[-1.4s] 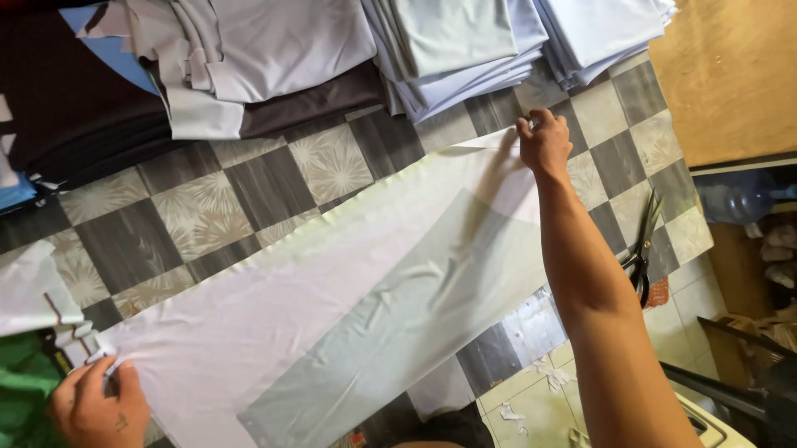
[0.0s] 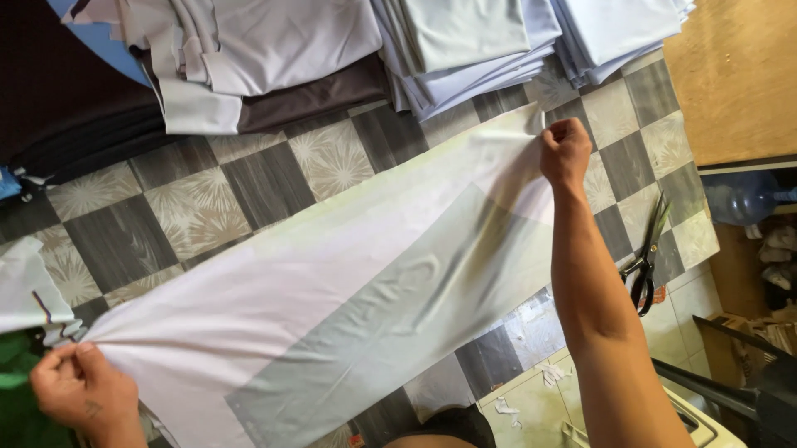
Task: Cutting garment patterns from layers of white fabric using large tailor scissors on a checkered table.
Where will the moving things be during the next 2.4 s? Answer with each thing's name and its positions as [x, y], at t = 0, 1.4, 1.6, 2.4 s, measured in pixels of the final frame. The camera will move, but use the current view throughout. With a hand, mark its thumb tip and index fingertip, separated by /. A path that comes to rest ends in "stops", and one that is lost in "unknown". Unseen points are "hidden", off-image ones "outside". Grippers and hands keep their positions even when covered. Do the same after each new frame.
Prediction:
folded white fabric with grey printed panel: [355, 289] [395, 260] [389, 261] [391, 279]
left hand: [81, 344]/[69, 346] [192, 434]/[187, 443] outside outside

